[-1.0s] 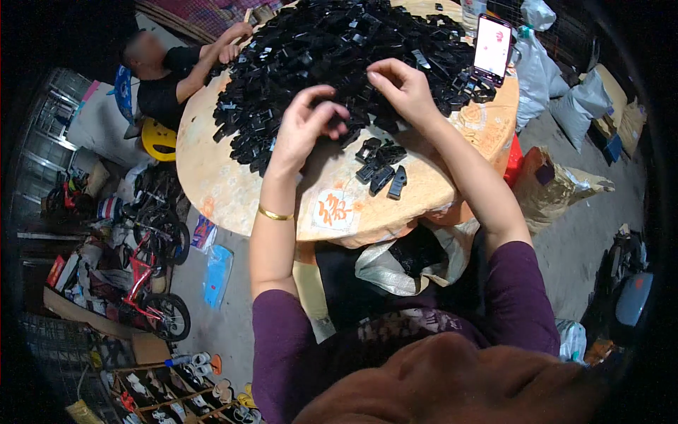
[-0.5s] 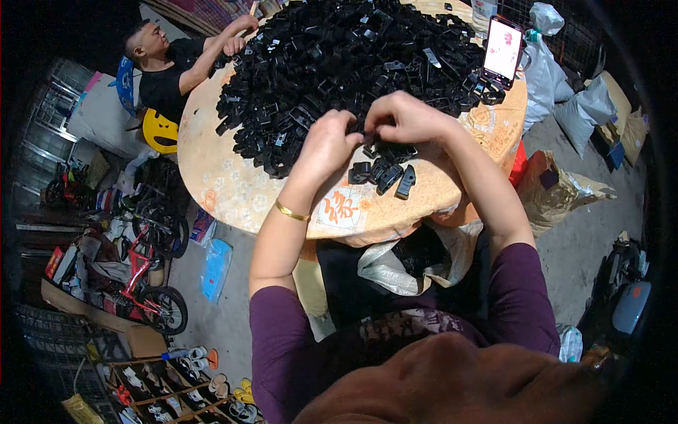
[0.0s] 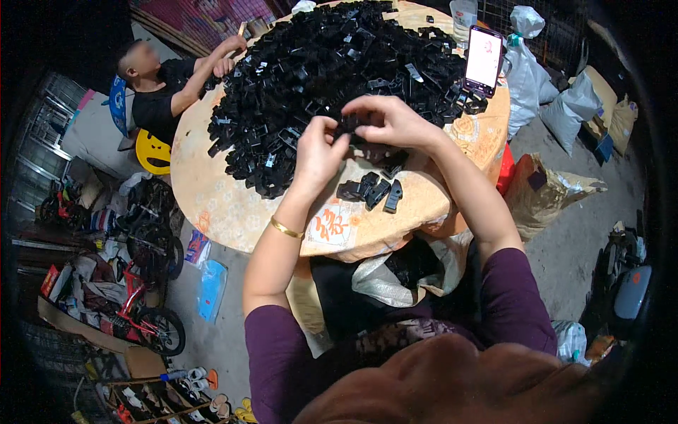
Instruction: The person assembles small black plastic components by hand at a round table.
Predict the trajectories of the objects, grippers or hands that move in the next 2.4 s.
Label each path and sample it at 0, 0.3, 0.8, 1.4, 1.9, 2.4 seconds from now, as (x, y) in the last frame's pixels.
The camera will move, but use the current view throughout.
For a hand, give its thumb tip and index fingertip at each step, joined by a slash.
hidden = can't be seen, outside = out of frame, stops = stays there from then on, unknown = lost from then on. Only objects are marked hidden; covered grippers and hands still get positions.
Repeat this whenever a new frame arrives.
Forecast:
black plastic buckle clip: (346, 125) (339, 119) (341, 115) (344, 121) (353, 193) (339, 224)
left hand: (346, 140)/(335, 127) (336, 121)/(333, 110) (338, 122)/(329, 108) (338, 122)/(330, 99) (367, 176)/(369, 158) (360, 148)/(357, 136)
right hand: (360, 133)/(348, 115) (352, 129)/(343, 114) (349, 124)/(344, 100) (342, 132)/(339, 94) (372, 92)/(369, 81) (350, 103)/(340, 80)

